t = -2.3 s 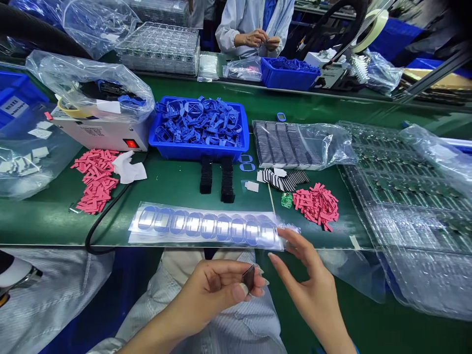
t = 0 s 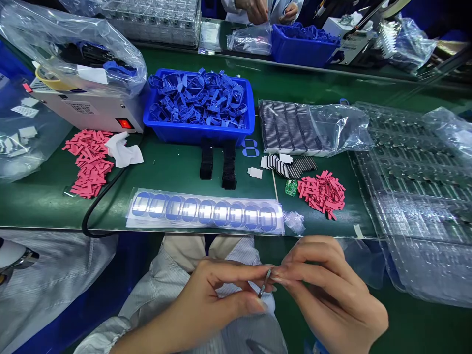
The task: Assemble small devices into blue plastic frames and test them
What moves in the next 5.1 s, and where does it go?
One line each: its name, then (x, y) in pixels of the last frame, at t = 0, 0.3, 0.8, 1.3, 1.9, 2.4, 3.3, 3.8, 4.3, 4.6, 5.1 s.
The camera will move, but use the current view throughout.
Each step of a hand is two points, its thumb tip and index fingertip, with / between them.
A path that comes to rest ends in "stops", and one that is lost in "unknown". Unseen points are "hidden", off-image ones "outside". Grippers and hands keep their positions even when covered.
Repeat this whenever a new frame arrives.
small dark glass display panel: (265, 283) (265, 287) (239, 243) (243, 249) (263, 284) (260, 274) (265, 280) (244, 248) (259, 241) (269, 236) (296, 197)
clear protective film: hidden hidden (309, 241) (291, 220) hidden hidden hidden hidden hidden hidden hidden
left hand: (271, 306)/(275, 258) (272, 306)/(277, 260) (245, 246)/(246, 231) (248, 253)/(252, 240) (253, 278)/(289, 298) (261, 294)/(268, 265) (273, 302)/(275, 268) (245, 251)/(250, 238) (263, 260)/(265, 206) (268, 245)/(296, 201) (225, 130)/(224, 116)
right hand: (280, 264)/(276, 273) (280, 266)/(278, 276) (315, 246)/(314, 251) (300, 237)/(296, 222) (253, 295)/(261, 271) (277, 264)/(274, 269) (275, 264)/(275, 271) (307, 229)/(308, 234) (298, 242)/(296, 226) (274, 242)/(272, 222) (297, 199)/(293, 192)

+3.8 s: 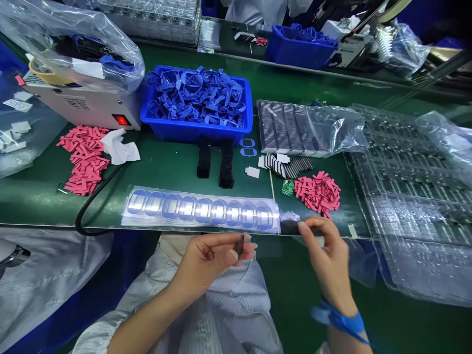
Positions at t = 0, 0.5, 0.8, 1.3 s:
small dark glass display panel: (240, 247) (254, 240) (264, 235) (292, 197)
left hand: (241, 249)/(246, 237) (258, 259)/(261, 204) (263, 244)/(291, 199) (223, 128)/(222, 114)
right hand: (302, 229)/(303, 234) (293, 241)/(291, 225) (269, 240)/(268, 221) (293, 199)/(290, 192)

